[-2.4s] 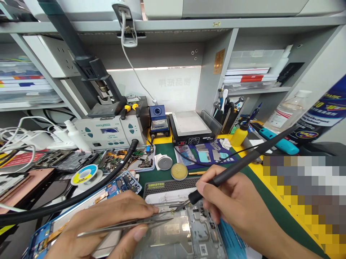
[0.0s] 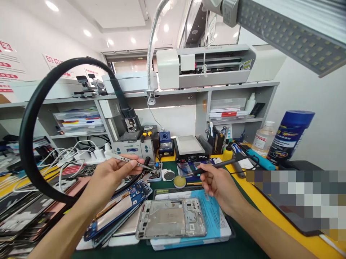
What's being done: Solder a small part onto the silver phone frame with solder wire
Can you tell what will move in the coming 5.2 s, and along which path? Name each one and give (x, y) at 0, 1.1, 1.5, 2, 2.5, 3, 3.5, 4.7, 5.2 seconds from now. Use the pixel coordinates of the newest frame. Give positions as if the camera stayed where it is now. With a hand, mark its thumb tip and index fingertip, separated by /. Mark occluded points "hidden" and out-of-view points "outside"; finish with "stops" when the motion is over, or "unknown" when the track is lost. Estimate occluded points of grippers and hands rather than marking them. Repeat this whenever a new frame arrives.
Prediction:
black soldering iron: (215, 166) (219, 160) (220, 158) (221, 161) (222, 160) (224, 162) (222, 163) (220, 176) (218, 178)
metal tweezers: (136, 163) hidden hidden (215, 214) stops
solder wire spool with blue and yellow label: (115, 182) (115, 182) (115, 182) (117, 180) (118, 175) (144, 173) (157, 182) (170, 184) (160, 187)
left hand: (139, 160)/(139, 160) (208, 215)/(205, 209) (217, 223)/(210, 217) (120, 176)/(121, 169) (124, 177)/(124, 173) (154, 179)/(147, 166) (163, 173)/(160, 173) (176, 188)/(170, 181) (164, 179)/(160, 166)

